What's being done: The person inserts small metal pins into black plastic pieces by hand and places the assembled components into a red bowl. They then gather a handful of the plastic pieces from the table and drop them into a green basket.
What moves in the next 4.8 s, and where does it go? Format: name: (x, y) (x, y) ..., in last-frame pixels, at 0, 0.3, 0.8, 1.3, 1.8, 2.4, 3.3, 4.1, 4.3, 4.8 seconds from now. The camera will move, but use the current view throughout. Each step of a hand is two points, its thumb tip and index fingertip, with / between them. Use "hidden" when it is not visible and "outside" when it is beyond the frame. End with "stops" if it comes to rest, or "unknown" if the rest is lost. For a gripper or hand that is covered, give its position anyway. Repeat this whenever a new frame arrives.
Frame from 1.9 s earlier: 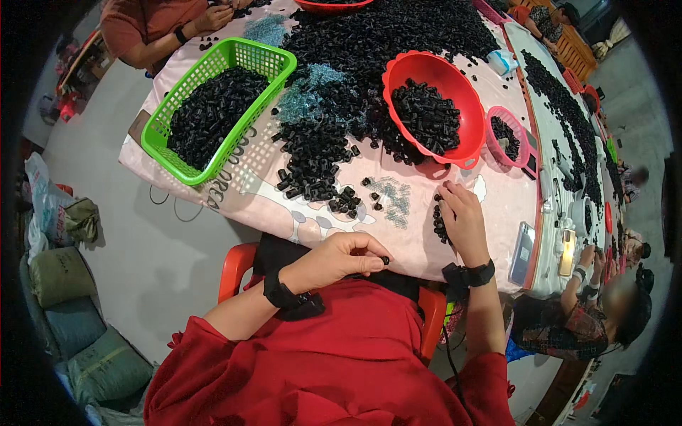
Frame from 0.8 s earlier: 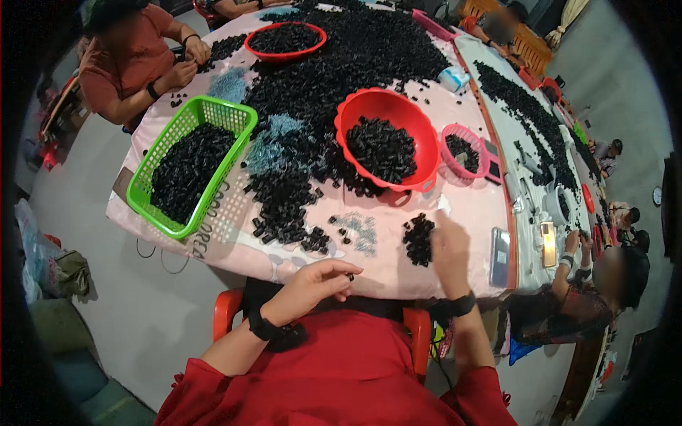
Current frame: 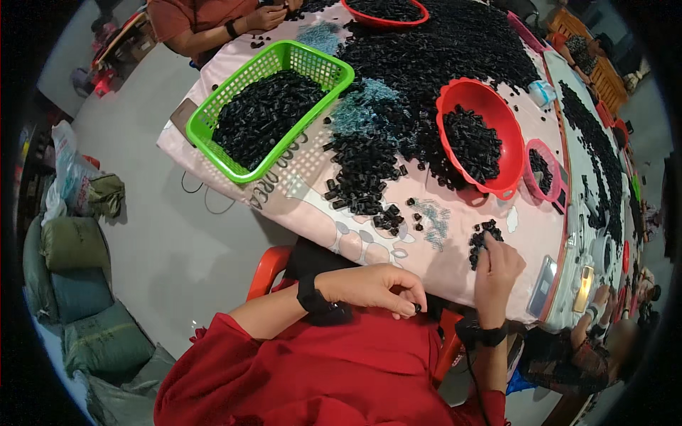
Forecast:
small black plastic piece: (418, 308) (411, 303) (405, 253) (407, 251) (409, 253) (415, 253) (416, 262) (421, 267) (419, 268) hidden
left hand: (412, 311)/(422, 310) (406, 306)/(418, 306) (402, 259)/(412, 252) (403, 255)/(411, 251) (403, 255)/(413, 250) (408, 259)/(416, 253) (408, 268)/(415, 260) (417, 267)/(417, 275) (414, 265)/(413, 276) (420, 272)/(417, 285)
right hand: (485, 253)/(487, 238) (414, 227)/(412, 217) (411, 227)/(408, 215) (412, 235)/(411, 224) (412, 246)/(414, 238) (427, 256)/(426, 245) (421, 270)/(424, 256) (417, 278)/(426, 261) (414, 279)/(425, 261) (408, 291)/(422, 275)

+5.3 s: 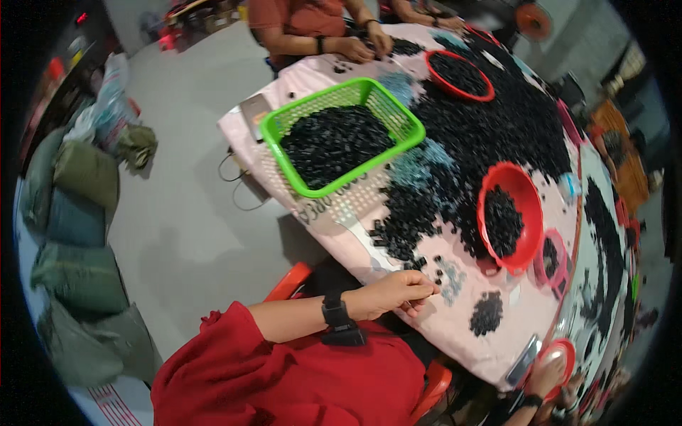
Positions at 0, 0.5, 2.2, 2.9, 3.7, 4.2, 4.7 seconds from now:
shallow red plastic plate: (555, 367) (556, 357) (562, 364) (536, 317) stops
small heap of little black plastic parts: (486, 313) (486, 313) (486, 313) (486, 313) hidden hidden (524, 317)
left hand: (432, 287)/(435, 294) (427, 243)/(421, 255) (417, 235)/(417, 223) (453, 260)/(461, 241) (502, 301)/(504, 290) (501, 292)/(503, 288) (530, 293)/(534, 294)
right hand: (552, 352)/(571, 351) (539, 355)/(547, 353) (551, 348)/(551, 351) (505, 329)/(507, 329) (484, 307)/(497, 298) (504, 301)/(499, 299) (536, 311)/(526, 306)

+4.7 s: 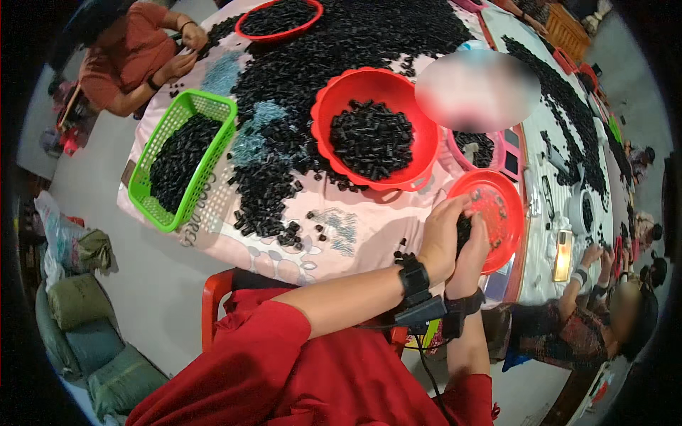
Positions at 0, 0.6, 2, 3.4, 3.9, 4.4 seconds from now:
shallow red plastic plate: (488, 218) (488, 218) (488, 218) (488, 218) (498, 217) (505, 216)
small heap of little black plastic parts: (464, 230) (467, 222) (467, 222) (467, 222) (485, 226) (496, 223)
left hand: (457, 201)/(467, 198) (472, 178)/(477, 181) (369, 247)/(380, 246) (374, 262)/(379, 264) (374, 269)/(381, 273) (357, 256)/(365, 255)
right hand: (477, 217)/(462, 216) (509, 219)/(501, 206) (446, 234)/(452, 232) (473, 226)/(474, 226) (522, 237)/(525, 248) (533, 241)/(530, 256)

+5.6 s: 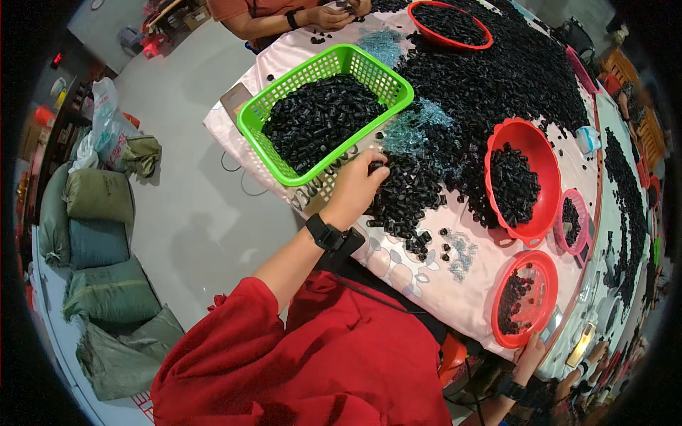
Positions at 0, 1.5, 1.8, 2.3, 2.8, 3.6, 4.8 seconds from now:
double handful of black plastic pieces: (403, 208) (405, 184) (409, 188) (410, 188) (417, 191) (564, 300) (579, 292)
left hand: (386, 171)/(382, 161) (404, 188)/(403, 172) (399, 179)/(407, 170) (398, 169)/(413, 167) (400, 175)/(414, 170) (539, 274)/(542, 276) (528, 291)/(529, 281)
right hand: (538, 330)/(529, 342) (418, 191)/(422, 178) (425, 180)/(415, 175) (436, 176)/(421, 177) (435, 179)/(423, 181) (553, 298)/(546, 293) (539, 285)/(545, 285)

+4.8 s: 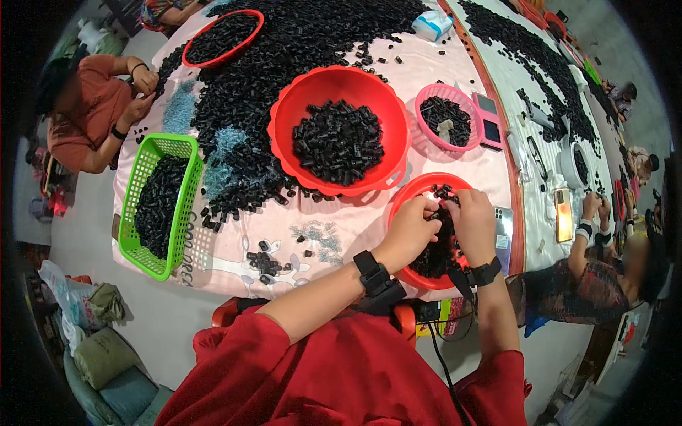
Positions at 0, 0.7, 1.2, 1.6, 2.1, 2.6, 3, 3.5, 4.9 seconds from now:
small handful of black plastic pieces: hidden (425, 218) (403, 249) (408, 238) (406, 251) (401, 261) (403, 257) (401, 266) (401, 264)
left hand: (437, 221)/(436, 209) (424, 210)/(435, 215) (417, 228)/(424, 236) (415, 218)/(427, 222) (418, 228)/(428, 243) (417, 239)/(425, 247) (415, 235)/(425, 246) (420, 247)/(425, 255) (406, 241)/(421, 252)
right hand: (453, 203)/(460, 199) (439, 212)/(448, 207) (440, 198)/(445, 189) (438, 210)/(438, 207) (438, 207)/(440, 200) (434, 230)/(437, 222) (437, 232)/(437, 228) (441, 210)/(442, 201) (442, 239)/(443, 234)

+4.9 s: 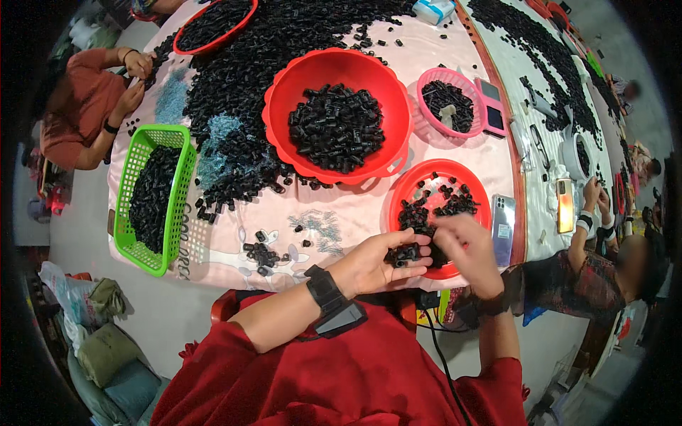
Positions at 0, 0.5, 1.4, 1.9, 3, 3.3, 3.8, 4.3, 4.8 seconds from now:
small handful of black plastic pieces: (403, 253) (398, 265) (399, 266) (400, 269) (396, 264) (391, 267) (398, 262) stops
left hand: (408, 231)/(424, 242) (417, 241)/(426, 255) (413, 243)/(423, 254) (412, 245)/(421, 255) (407, 238)/(422, 249) (405, 242)/(417, 257) (407, 241)/(424, 248) (405, 240)/(417, 253) (403, 234)/(416, 246)
right hand: (446, 229)/(446, 224) (466, 186)/(474, 188) (454, 209)/(456, 202) (444, 237)/(449, 230) (430, 257)/(435, 242) (460, 208)/(465, 206) (436, 243)/(441, 233) (451, 218)/(457, 215) (473, 196)/(476, 191)

